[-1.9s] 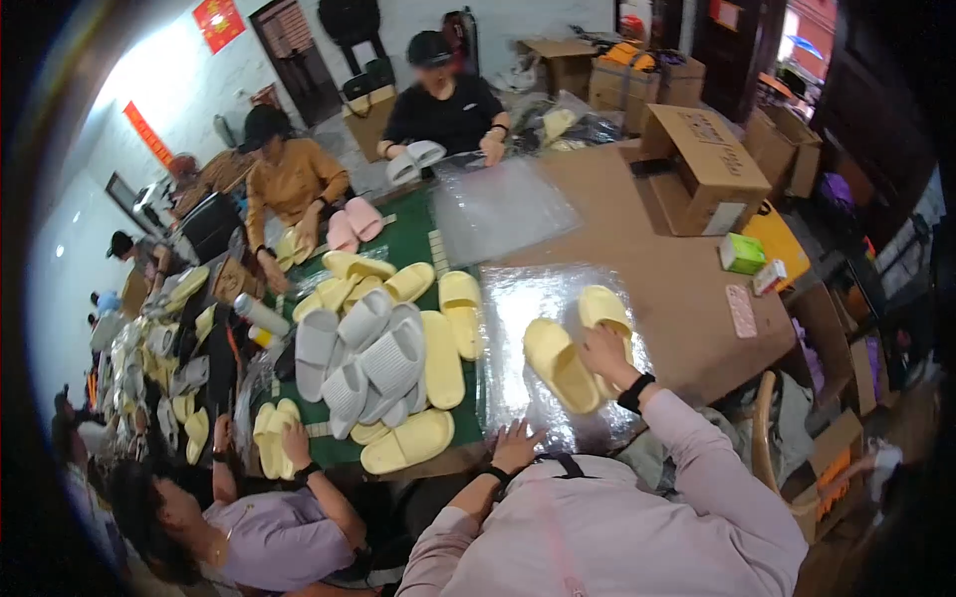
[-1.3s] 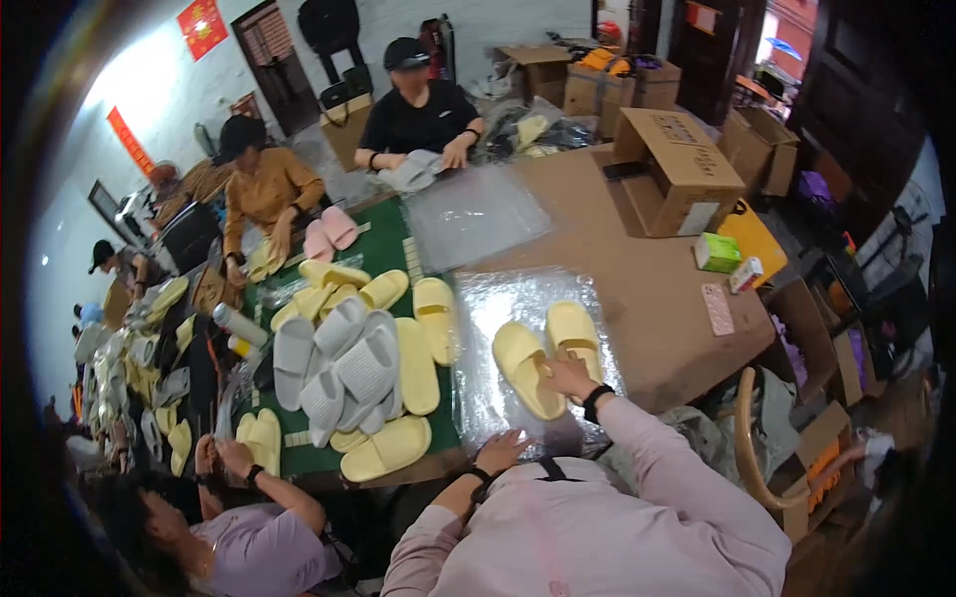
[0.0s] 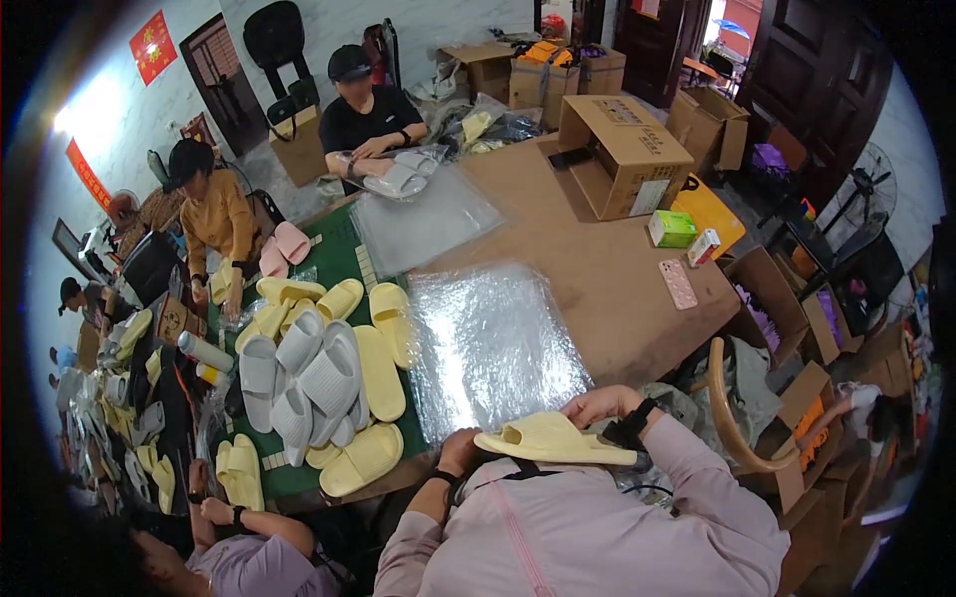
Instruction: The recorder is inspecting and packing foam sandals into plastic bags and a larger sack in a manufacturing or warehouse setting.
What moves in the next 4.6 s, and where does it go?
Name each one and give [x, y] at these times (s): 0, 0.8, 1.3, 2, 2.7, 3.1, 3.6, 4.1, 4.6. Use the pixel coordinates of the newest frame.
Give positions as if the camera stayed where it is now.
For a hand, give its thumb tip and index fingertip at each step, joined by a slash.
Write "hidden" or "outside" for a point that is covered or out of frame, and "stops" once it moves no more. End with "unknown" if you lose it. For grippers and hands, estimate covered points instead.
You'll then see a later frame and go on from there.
pair of yellow foam sandals: [550, 440] [552, 419] [554, 424] [555, 424] [534, 415] [522, 405] [538, 376] [521, 361] [550, 326]
clear plastic bag: [490, 351] [485, 348] [478, 345] [473, 345] [480, 340] [498, 336] [501, 327] [509, 339] [548, 335]
left hand: [482, 443]/[479, 444] [479, 410]/[477, 409] [482, 423]/[480, 410] [460, 413]/[459, 413] [463, 400]/[457, 402] [464, 404]/[464, 397] [468, 384]/[467, 367] [508, 403]/[525, 382] [567, 447]/[590, 433]
right hand: [570, 431]/[553, 434] [580, 412]/[566, 410] [576, 416]/[564, 416] [572, 416]/[561, 417] [563, 405]/[550, 404] [531, 396]/[526, 398] [529, 389]/[533, 389] [513, 398]/[512, 385] [537, 342]/[545, 330]

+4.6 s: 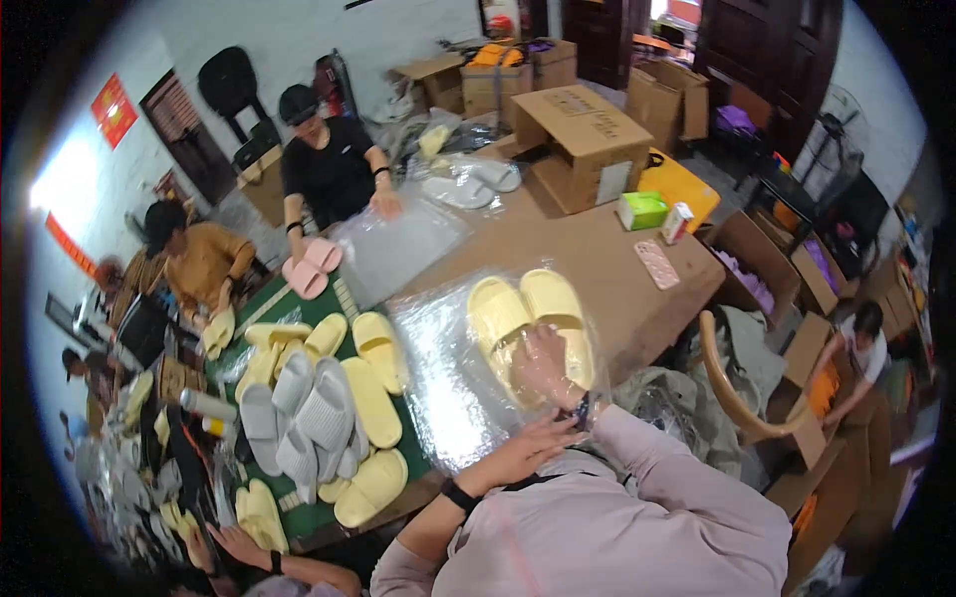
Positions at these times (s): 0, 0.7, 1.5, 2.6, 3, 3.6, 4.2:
pair of yellow foam sandals: [530, 330] [564, 276] [556, 277] stops
pair of grey foam sandals: [305, 463] [305, 463] [305, 455] [245, 410] [333, 375] [473, 383] [469, 390]
clear plastic bag: [526, 340] [567, 290] stops
left hand: [560, 449]/[582, 432] [518, 436]/[513, 422] [320, 440]/[298, 453] [247, 422]/[247, 426] [361, 406]/[331, 404] [499, 455]/[492, 454] [475, 458]/[461, 443]
right hand: [520, 348]/[526, 335] [565, 294]/[561, 277] [534, 430]/[518, 419] [531, 440]/[513, 420] [529, 441]/[511, 419] [518, 435]/[511, 424] [461, 405]/[462, 393]

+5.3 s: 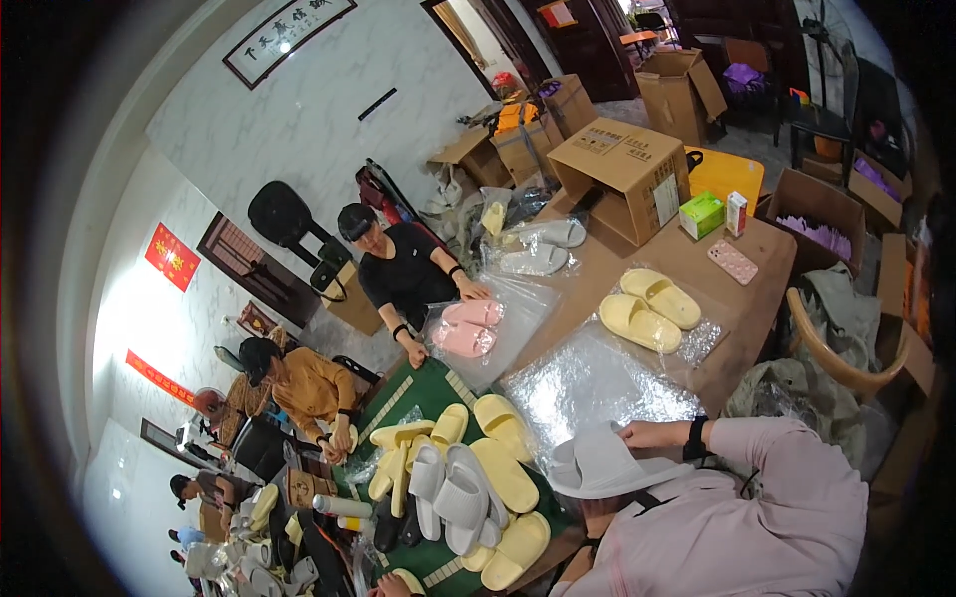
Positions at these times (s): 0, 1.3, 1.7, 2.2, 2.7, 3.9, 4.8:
pair of grey foam sandals: [609, 463] [636, 482] [635, 491] [639, 488] [640, 485] [617, 441] [653, 396]
clear plastic bag: [597, 400] [597, 400] [597, 400] [597, 400] [597, 400] [466, 439] [579, 413]
left hand: [604, 512]/[599, 496] [592, 488]/[599, 478] [591, 490]/[583, 476] [590, 485]/[582, 466] [588, 488]/[583, 482] [431, 495]/[438, 502] [623, 489]/[619, 472]
right hand: [616, 449]/[611, 454] [646, 467]/[637, 473] [640, 475]/[634, 481] [645, 473]/[640, 479] [646, 470]/[640, 476] [631, 410]/[628, 416] [673, 363]/[659, 373]

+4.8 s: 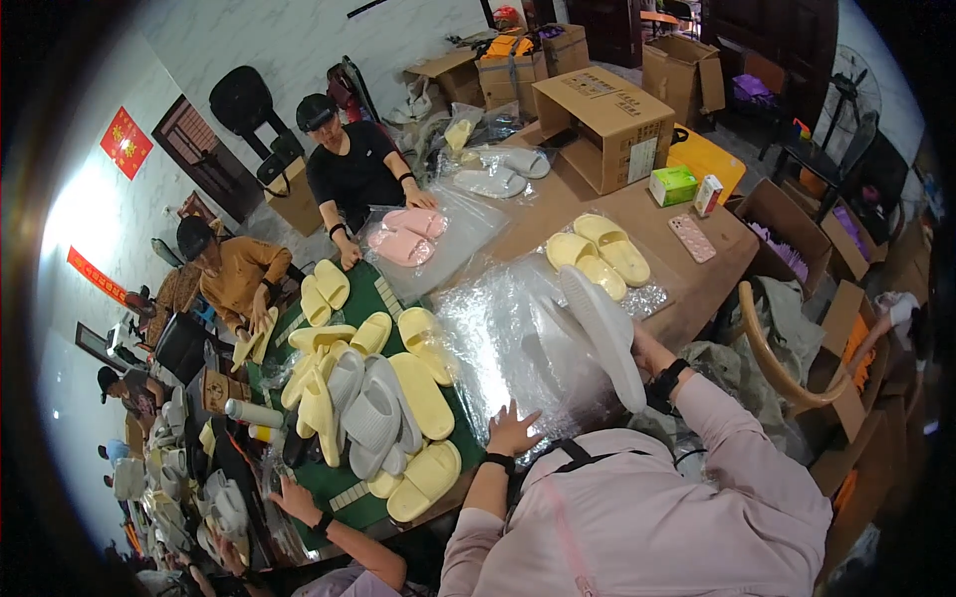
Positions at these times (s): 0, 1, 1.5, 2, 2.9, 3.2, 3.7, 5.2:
pair of grey foam sandals: [590, 340] [555, 401] [563, 361] [539, 345] [550, 344] [582, 230] [596, 226] [596, 226]
pair of grey foam sandals: [373, 415] [373, 415] [373, 415] [373, 415] [373, 415] [373, 415] [373, 415] [374, 388]
clear plastic bag: [508, 343] [511, 332] [511, 338] [511, 324] [547, 338] [586, 248] [600, 240] [600, 240]
left hand: [540, 433]/[537, 414] [482, 390]/[476, 382] [492, 380]/[483, 362] [523, 385]/[528, 361] [575, 420]/[587, 401] [581, 421]/[593, 404] [575, 415]/[585, 400] [366, 395]/[368, 393]
right hand: [614, 314]/[598, 321] [570, 394]/[563, 393] [571, 369]/[568, 362] [545, 377]/[548, 367] [543, 351]/[545, 339] [592, 257]/[591, 241] [549, 373]/[538, 352] [560, 428]/[544, 416]

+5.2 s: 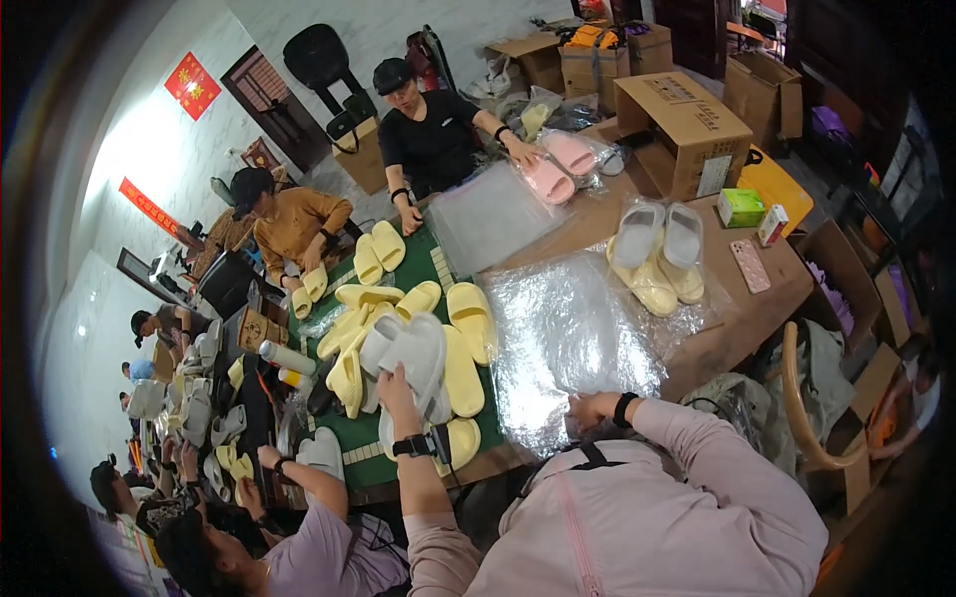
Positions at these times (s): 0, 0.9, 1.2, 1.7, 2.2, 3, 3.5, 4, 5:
pair of grey foam sandals: [409, 358] [552, 349] [552, 349] [553, 352] [551, 348] [588, 395] [581, 420] [599, 389] [595, 376]
clear plastic bag: [571, 343] [571, 343] [571, 343] [571, 343] [571, 343] [549, 336] [553, 334] stops
left hand: [400, 363]/[403, 362] [539, 406]/[529, 389] [550, 431]/[547, 409] [551, 445]/[562, 422] [546, 443]/[548, 427] [541, 430]/[541, 414] [521, 386]/[521, 383] [525, 380]/[522, 366] [554, 380]/[559, 364]
right hand: [580, 429]/[568, 414] [571, 430]/[560, 421] [566, 396]/[562, 384] [537, 378]/[536, 351] [564, 349]/[560, 341] [616, 393]/[601, 387] [608, 415]/[588, 411] [617, 388]/[603, 380] [605, 377]/[595, 364]

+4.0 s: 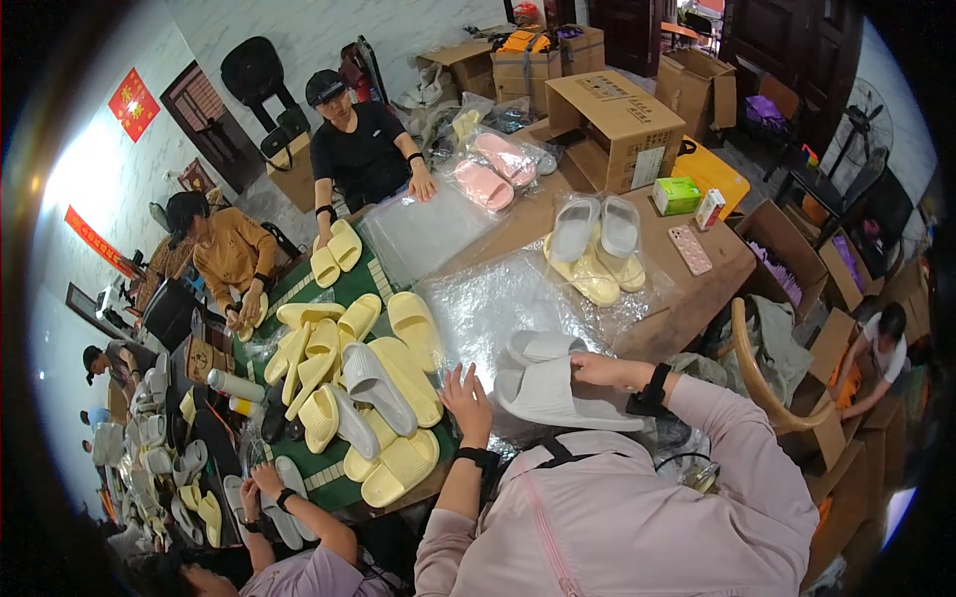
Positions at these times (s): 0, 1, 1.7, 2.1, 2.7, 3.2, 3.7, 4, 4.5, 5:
pair of grey foam sandals: [556, 382] [550, 369] [516, 335] [501, 322] [520, 342] [523, 314] [506, 328] stops
clear plastic bag: [505, 336] [510, 333] [505, 311] [506, 311] [521, 334] [524, 331] [517, 349] stops
left hand: [478, 382]/[474, 367] [509, 378]/[511, 361] [535, 389]/[545, 372] [508, 382]/[486, 354] [501, 411]/[506, 387] [501, 396]/[503, 397] [511, 450]/[512, 426] [488, 447]/[475, 421] [493, 444]/[477, 427] [503, 425]/[495, 411]
right hand: [574, 379]/[558, 373] [560, 370]/[548, 358] [530, 369]/[527, 356] [512, 360]/[509, 339] [509, 344]/[518, 331] [514, 346]/[512, 319] [569, 452]/[566, 451] [603, 486]/[608, 460] [619, 504]/[611, 480] [621, 492]/[609, 473]

